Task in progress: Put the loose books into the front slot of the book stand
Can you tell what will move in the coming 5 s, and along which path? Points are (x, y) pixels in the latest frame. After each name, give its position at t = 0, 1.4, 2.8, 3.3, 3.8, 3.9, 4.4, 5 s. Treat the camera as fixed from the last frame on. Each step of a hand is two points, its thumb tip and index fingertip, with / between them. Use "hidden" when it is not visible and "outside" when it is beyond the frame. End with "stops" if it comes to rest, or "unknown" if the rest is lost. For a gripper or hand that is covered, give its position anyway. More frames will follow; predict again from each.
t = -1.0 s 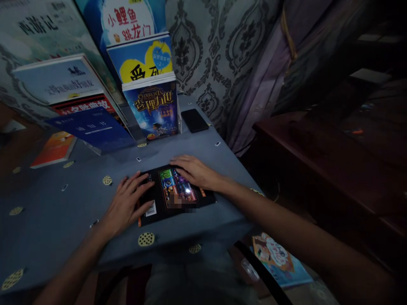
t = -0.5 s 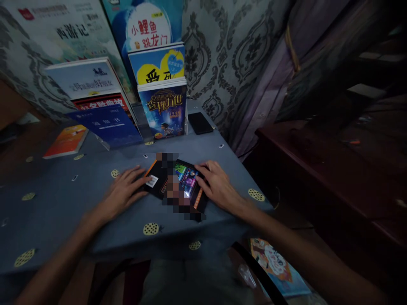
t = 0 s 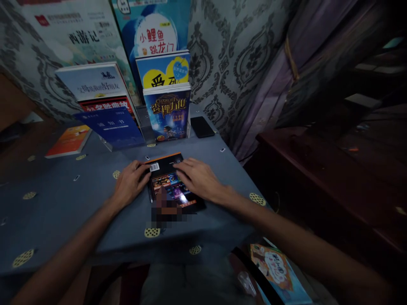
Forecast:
black animal book with lion cover: (173, 186) (171, 182) (161, 184) (154, 179) (150, 177) stops
left hand: (150, 172)/(152, 168) (193, 211)/(202, 198) (136, 209)/(146, 190) (150, 185)/(152, 176) (177, 180)/(171, 177) (177, 180)/(171, 177) (175, 178)/(170, 174) (173, 177)/(171, 176)
right hand: (176, 171)/(172, 169) (174, 159)/(162, 157) (178, 149)/(173, 150) (171, 154)/(167, 156) (176, 155)/(171, 150) (180, 156)/(174, 150) (182, 155)/(176, 152) (180, 156)/(174, 156)

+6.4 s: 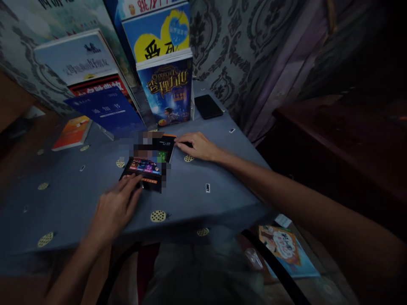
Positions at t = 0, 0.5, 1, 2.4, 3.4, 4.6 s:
black animal book with lion cover: (150, 159) (151, 160) (149, 161) (148, 164) (151, 166) (167, 208)
left hand: (139, 188)/(142, 176) (154, 189)/(156, 178) (150, 186)/(157, 179) (148, 183)/(154, 177) (127, 165)/(135, 158) (138, 246)/(148, 210)
right hand: (178, 146)/(173, 148) (174, 151)/(169, 150) (166, 164)/(158, 166) (165, 180)/(158, 177) (171, 155)/(166, 144) (191, 201)/(174, 176)

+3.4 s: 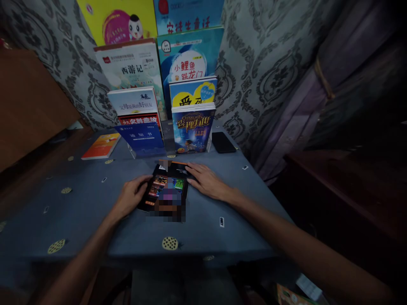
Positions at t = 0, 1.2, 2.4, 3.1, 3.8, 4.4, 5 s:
black animal book with lion cover: (167, 187) (181, 235) (162, 167) (161, 169) (143, 148) (134, 120) (139, 130)
left hand: (147, 183)/(153, 177) (146, 272)/(163, 233) (146, 170)/(149, 170) (145, 174)/(150, 172) (130, 152)/(132, 150) (121, 127)/(120, 123) (127, 136)/(128, 135)
right hand: (187, 180)/(183, 169) (204, 232)/(190, 202) (174, 168)/(180, 175) (176, 138)/(180, 150) (155, 147)/(155, 150) (153, 123)/(151, 124) (156, 130)/(154, 130)

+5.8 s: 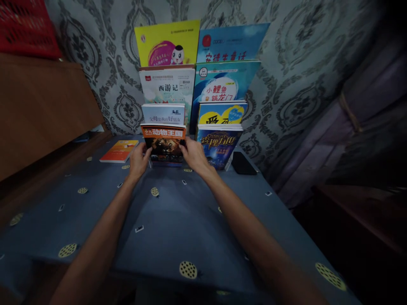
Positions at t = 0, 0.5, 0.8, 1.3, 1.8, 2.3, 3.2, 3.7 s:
left hand: (151, 148)/(150, 149) (150, 150)/(149, 146) (149, 149)/(150, 148) (149, 147)/(150, 146) (148, 145)/(150, 146) (148, 145)/(149, 146) (144, 146)/(149, 144) (138, 155)/(141, 151)
right hand: (181, 146)/(180, 144) (182, 147)/(184, 144) (183, 146)/(182, 145) (183, 147)/(183, 144) (185, 146)/(182, 144) (185, 146)/(181, 147) (182, 148)/(182, 149) (180, 157)/(184, 160)

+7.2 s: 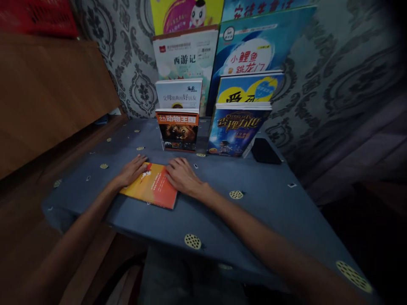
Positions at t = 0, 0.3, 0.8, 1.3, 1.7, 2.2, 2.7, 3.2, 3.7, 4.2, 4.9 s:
orange and yellow paperback book: (150, 184) (150, 180) (148, 184) (153, 182) (158, 189) (192, 176) (185, 195) (184, 200) (185, 198) (189, 201) (187, 185)
left hand: (147, 165)/(148, 159) (142, 162)/(144, 156) (142, 164)/(144, 158) (148, 208)/(157, 181) (151, 209)/(159, 194) (168, 173)/(160, 175) (170, 167)/(164, 178) (177, 170)/(181, 165) (175, 171)/(180, 165) (188, 189)/(194, 182) (184, 177)/(189, 171)
right hand: (163, 174)/(162, 173) (129, 195)/(131, 181) (154, 182)/(156, 168) (162, 182)/(163, 168) (167, 191)/(168, 179) (206, 178)/(193, 179) (206, 166)/(204, 163) (191, 178)/(187, 177) (201, 184)/(195, 174) (200, 197)/(195, 178) (191, 218)/(183, 195)

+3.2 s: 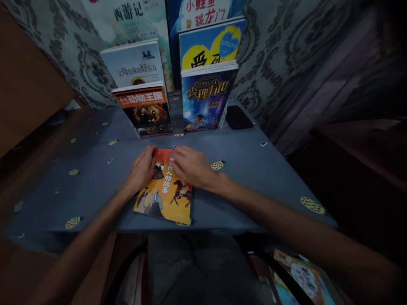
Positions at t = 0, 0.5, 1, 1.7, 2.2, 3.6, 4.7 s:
orange and yellow paperback book: (166, 186) (166, 183) (168, 181) (164, 167) (165, 166) (159, 160) (158, 161)
left hand: (156, 157)/(159, 150) (154, 158)/(159, 151) (170, 173)/(175, 165) (164, 162)/(168, 155) (163, 160)/(166, 153) (185, 162)/(181, 152) (185, 164)/(181, 154)
right hand: (170, 162)/(167, 161) (183, 165)/(175, 156) (183, 178)/(175, 160) (179, 199)/(166, 180) (191, 220)/(175, 205) (203, 137)/(188, 142) (194, 151)/(190, 160)

